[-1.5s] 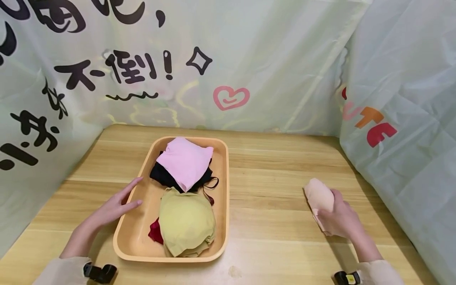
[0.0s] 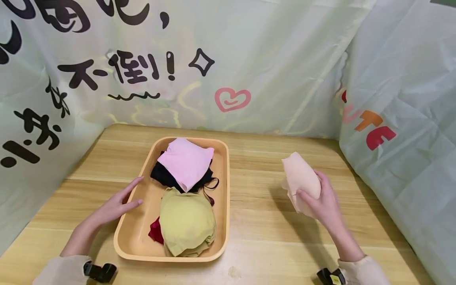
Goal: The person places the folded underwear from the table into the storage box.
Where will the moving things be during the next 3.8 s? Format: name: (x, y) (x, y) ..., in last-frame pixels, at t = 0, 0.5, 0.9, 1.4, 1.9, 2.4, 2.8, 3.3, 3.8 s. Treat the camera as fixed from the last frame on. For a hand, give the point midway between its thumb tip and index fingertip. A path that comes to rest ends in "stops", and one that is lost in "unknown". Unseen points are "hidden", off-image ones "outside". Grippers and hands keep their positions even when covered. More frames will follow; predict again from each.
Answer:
folded pale peach bra: (301, 183) (282, 178) (262, 176) (240, 178) (225, 182) (201, 194) (189, 204) (181, 215) (180, 221)
right hand: (310, 181) (292, 177) (272, 176) (248, 177) (233, 182) (211, 195) (199, 204) (189, 219) (183, 230)

